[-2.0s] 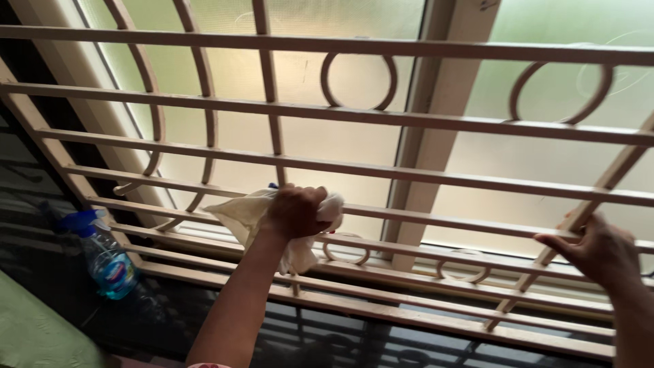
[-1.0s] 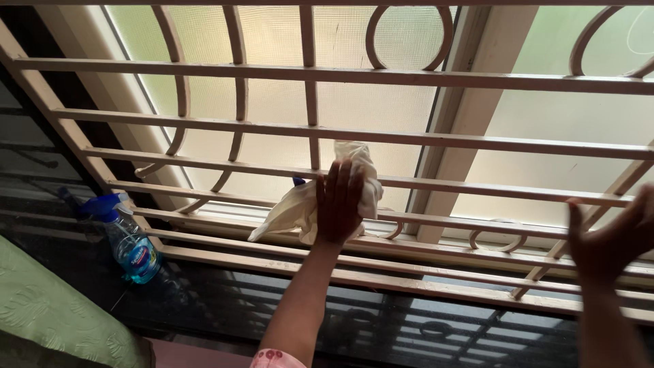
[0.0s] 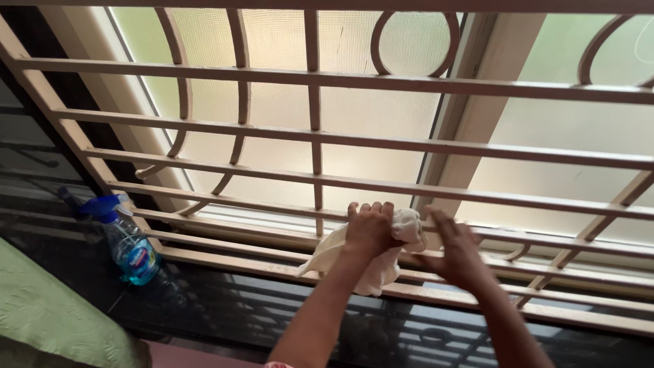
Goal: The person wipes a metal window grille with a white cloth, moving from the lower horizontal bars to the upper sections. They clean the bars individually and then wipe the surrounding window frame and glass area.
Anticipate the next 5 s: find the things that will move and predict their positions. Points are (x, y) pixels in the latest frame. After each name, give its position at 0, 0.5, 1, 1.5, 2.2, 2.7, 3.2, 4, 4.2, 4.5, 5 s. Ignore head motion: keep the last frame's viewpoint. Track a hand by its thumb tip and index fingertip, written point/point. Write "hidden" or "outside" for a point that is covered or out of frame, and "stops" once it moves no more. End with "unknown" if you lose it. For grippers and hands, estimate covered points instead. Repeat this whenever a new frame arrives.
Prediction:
white cloth: (370, 250) (372, 271) (371, 257) (367, 250) (383, 257) (393, 224) (385, 227) (392, 224) (395, 223) (398, 226) (389, 224)
left hand: (408, 241)/(386, 212) (400, 238)/(395, 237) (395, 233)/(390, 222) (399, 228)/(394, 206) (374, 252)/(367, 237) (388, 226)/(382, 206) (393, 235)/(377, 213) (388, 216)/(383, 214) (387, 211)/(384, 211) (391, 227)/(390, 209) (393, 225)/(372, 211)
right hand: (413, 262)/(429, 211) (390, 252)/(388, 233) (385, 237)/(400, 205) (402, 224)/(400, 207) (398, 274)/(414, 251) (414, 234)/(410, 204) (390, 240)/(394, 206) (403, 237)/(400, 205) (398, 222)/(403, 205) (405, 229)/(409, 210) (401, 227)/(403, 211)

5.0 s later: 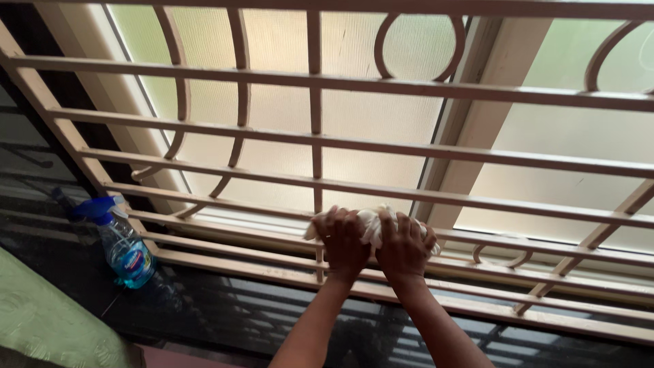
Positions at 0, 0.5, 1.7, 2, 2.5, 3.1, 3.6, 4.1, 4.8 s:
white cloth: (372, 227) (389, 229) (481, 254) (482, 247) (535, 256) (550, 273) (598, 280) (650, 273) (633, 294)
left hand: (376, 228)/(355, 214) (396, 241)/(379, 214) (490, 261)/(477, 248) (473, 239)/(466, 235) (532, 260)/(535, 233) (554, 267)/(538, 259) (612, 313)/(586, 272) (647, 280)/(636, 251) (646, 295)/(608, 278)
right hand: (384, 230)/(385, 213) (392, 240)/(397, 219) (481, 245)/(488, 235) (488, 240)/(497, 226) (543, 265)/(565, 248) (549, 274)/(574, 259) (593, 289)/(614, 263) outside (652, 282)/(647, 246)

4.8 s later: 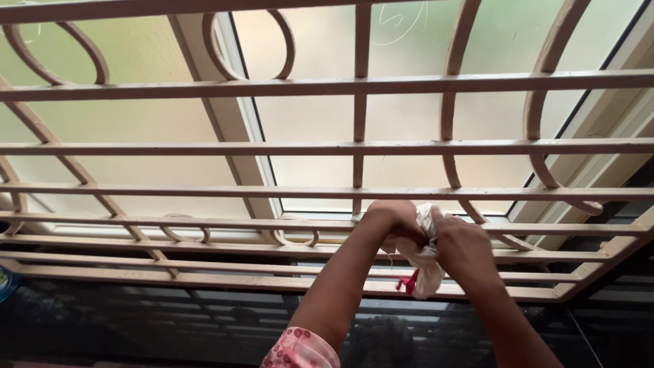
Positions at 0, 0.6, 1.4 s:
white cloth: (421, 247) (418, 225) (492, 232)
left hand: (422, 247)/(407, 235) (421, 213)/(419, 199) (489, 257)/(492, 226)
right hand: (439, 235)/(435, 203) (425, 226)/(431, 199) (501, 260)/(512, 241)

